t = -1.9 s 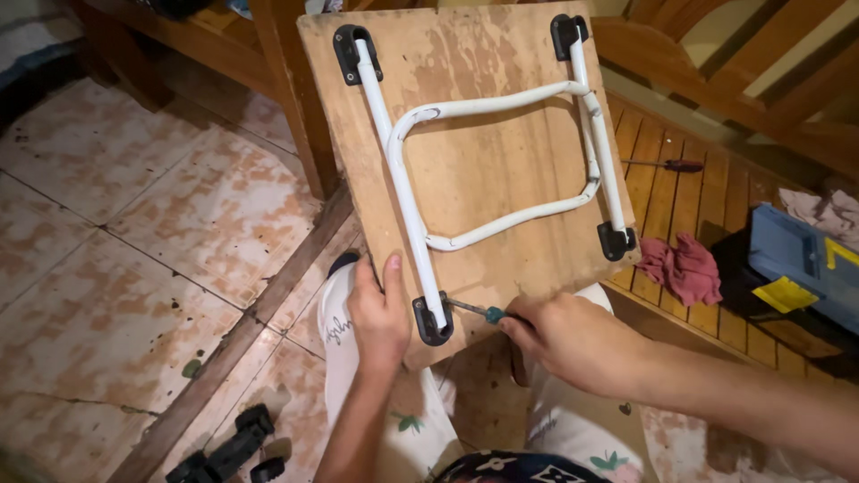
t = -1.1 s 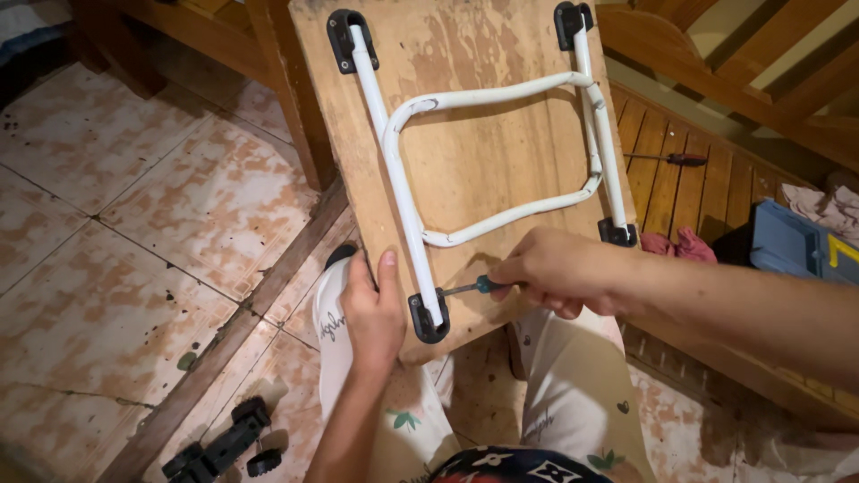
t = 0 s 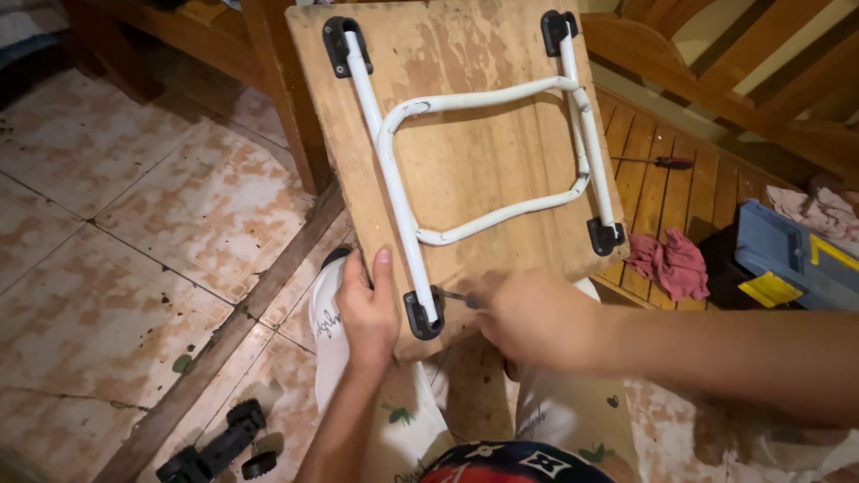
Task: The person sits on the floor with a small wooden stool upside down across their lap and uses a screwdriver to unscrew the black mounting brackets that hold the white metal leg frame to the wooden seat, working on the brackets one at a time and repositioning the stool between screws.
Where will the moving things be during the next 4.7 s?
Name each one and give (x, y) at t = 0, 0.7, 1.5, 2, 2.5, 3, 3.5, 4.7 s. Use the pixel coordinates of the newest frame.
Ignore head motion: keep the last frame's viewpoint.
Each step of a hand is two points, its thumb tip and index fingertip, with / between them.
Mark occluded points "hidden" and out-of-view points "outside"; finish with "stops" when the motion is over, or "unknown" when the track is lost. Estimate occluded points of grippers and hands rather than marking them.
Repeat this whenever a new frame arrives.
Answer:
small wooden stool with white folding metal legs: (459, 169) (462, 167) (463, 170) (453, 168) (456, 171) (442, 145) (457, 142) (459, 150)
teal-handled screwdriver: (475, 301) (502, 294) (496, 345) (473, 336) (495, 334) (503, 315) (516, 318) (489, 284)
left hand: (384, 254)/(382, 249) (386, 251)/(383, 244) (384, 251)/(383, 245) (379, 250)/(376, 252) (385, 251)/(380, 245) (411, 241)/(417, 235) (424, 226)/(441, 218) (424, 226)/(435, 215)
right hand: (481, 319)/(469, 293) (499, 316)/(506, 308) (499, 340)/(502, 373) (494, 362)/(501, 364) (493, 344)/(489, 346) (502, 333)/(501, 312) (521, 327)/(526, 331) (497, 272)/(500, 305)

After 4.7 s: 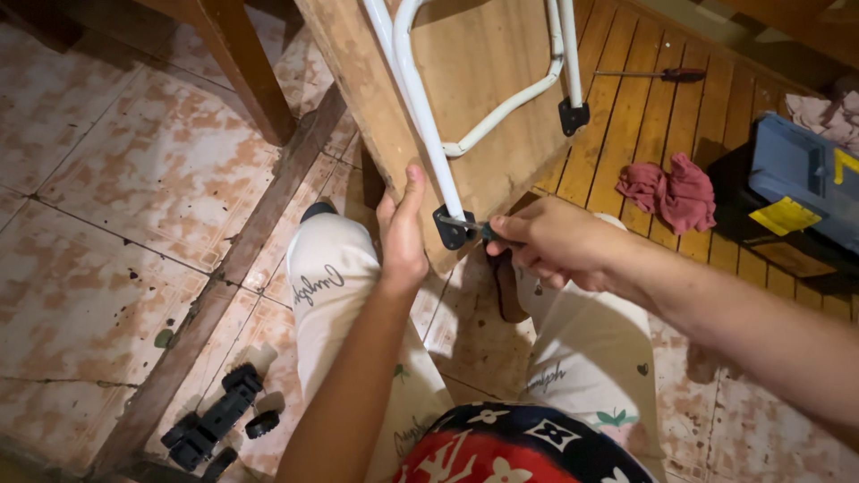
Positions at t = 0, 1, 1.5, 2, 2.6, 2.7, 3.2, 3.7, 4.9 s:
teal-handled screwdriver: (486, 232) (481, 244) (483, 230) (475, 236) (472, 229) (483, 227) (477, 229) (484, 229) (510, 258)
left hand: (410, 170)/(422, 158) (413, 170)/(425, 158) (410, 169)/(422, 158) (411, 169)/(427, 161) (425, 176)/(426, 161) (428, 177)/(425, 160) (423, 175)/(423, 160) stops
right hand: (494, 219)/(498, 255) (484, 260)/(511, 260) (493, 222)/(491, 254) (480, 245)/(500, 238) (498, 253)/(486, 226) (490, 241)/(484, 218) (506, 249)/(502, 219) (513, 251)/(502, 219) (508, 271)/(518, 270)

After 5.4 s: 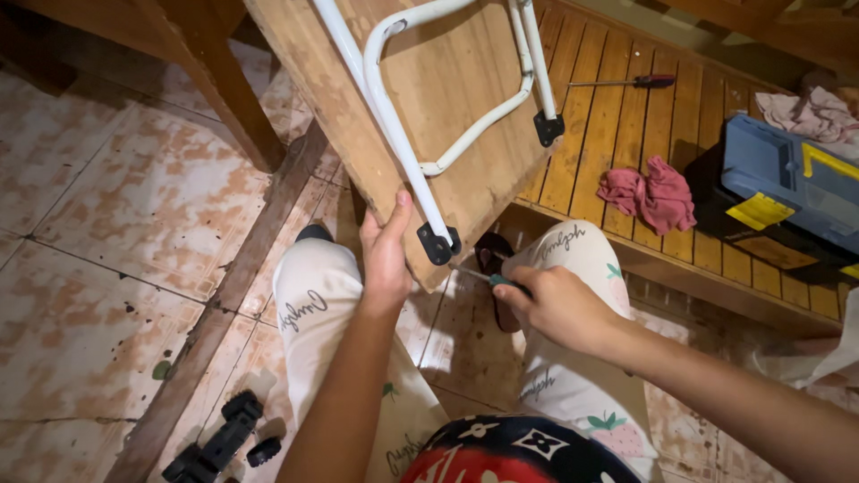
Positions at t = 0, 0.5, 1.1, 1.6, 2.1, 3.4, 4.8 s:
teal-handled screwdriver: (497, 280) (487, 277) (488, 287) (472, 272) (469, 264) (475, 246) (458, 249)
right hand: (498, 289)/(508, 289) (491, 284)/(503, 297) (490, 296)/(501, 308) (497, 303)/(499, 282) (499, 301)/(476, 255) (475, 258)/(481, 249) (466, 268)/(486, 257)

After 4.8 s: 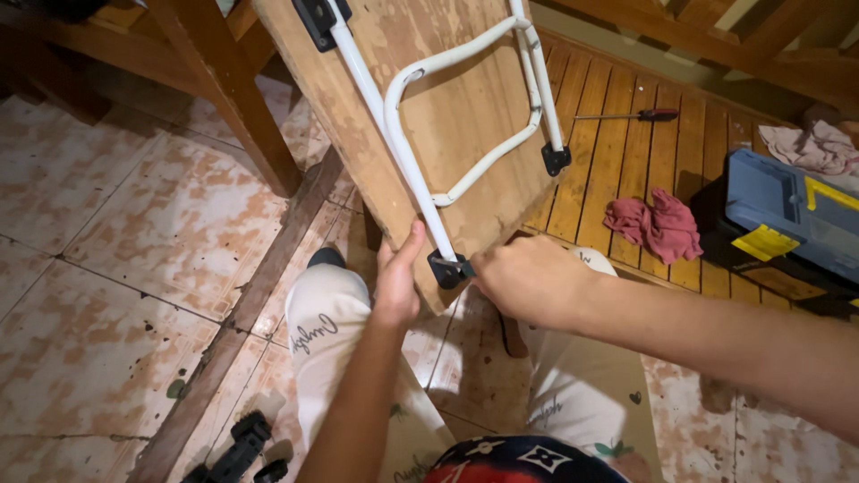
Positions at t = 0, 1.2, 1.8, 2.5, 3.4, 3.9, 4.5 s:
small wooden stool with white folding metal legs: (421, 127) (413, 123) (416, 110) (415, 110) (410, 113) (400, 115) (418, 124)
teal-handled screwdriver: (470, 270) (516, 248) (482, 255) (477, 251) (478, 257) (477, 273) (473, 265)
left hand: (415, 225)/(417, 211) (408, 223)/(407, 208) (407, 221)/(402, 209) (407, 228)/(402, 210) (404, 226)/(399, 211) (404, 222)/(400, 205) (411, 221)/(409, 206)
right hand: (477, 288)/(497, 277) (518, 254)/(523, 249) (485, 260)/(490, 264) (484, 262)/(495, 268) (484, 270)/(496, 266) (473, 280)/(482, 275) (475, 275)/(481, 272)

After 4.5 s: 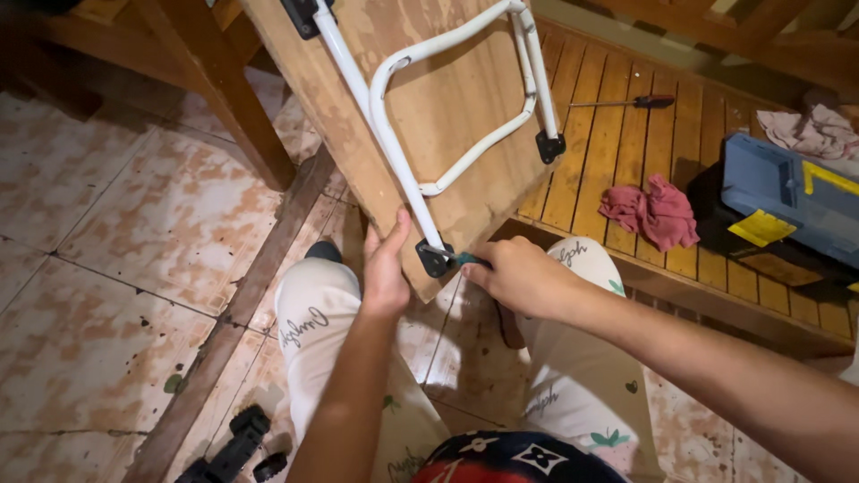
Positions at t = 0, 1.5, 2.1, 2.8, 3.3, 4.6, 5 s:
teal-handled screwdriver: (464, 259) (462, 264) (465, 256) (461, 253) (482, 262) (478, 283) (465, 290)
right hand: (466, 270)/(473, 267) (480, 280)/(477, 268) (467, 269)/(476, 277) (465, 264)/(474, 279) (485, 283)/(507, 275) (480, 290)/(481, 304) (484, 312)/(486, 294)

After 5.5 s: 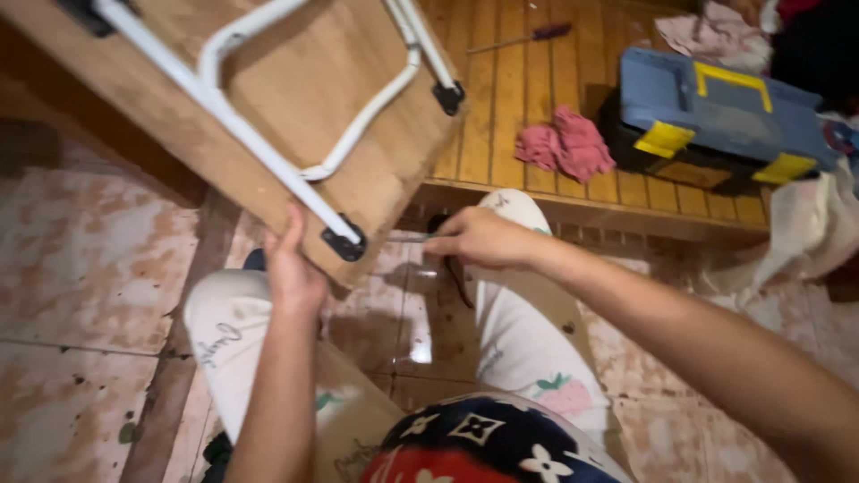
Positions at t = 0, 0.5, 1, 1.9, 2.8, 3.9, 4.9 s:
small wooden stool with white folding metal legs: (262, 87) (291, 94) (290, 97) (302, 102) (319, 82) (295, 110) (293, 108)
teal-handled screwdriver: (429, 240) (420, 242) (418, 243) (399, 248) (416, 227) (320, 84) (211, 82)
left hand: (292, 206)/(288, 192) (294, 211)/(288, 191) (293, 211)/(291, 194) (300, 213)/(303, 195) (130, 104)/(125, 96) (149, 142)/(158, 123) (173, 145)/(190, 142)
right hand: (432, 248)/(441, 256) (420, 246)/(422, 264) (422, 245)/(425, 263) (406, 259)/(420, 264) (413, 211)/(400, 226) (325, 103)/(343, 102) (209, 70)/(250, 116)

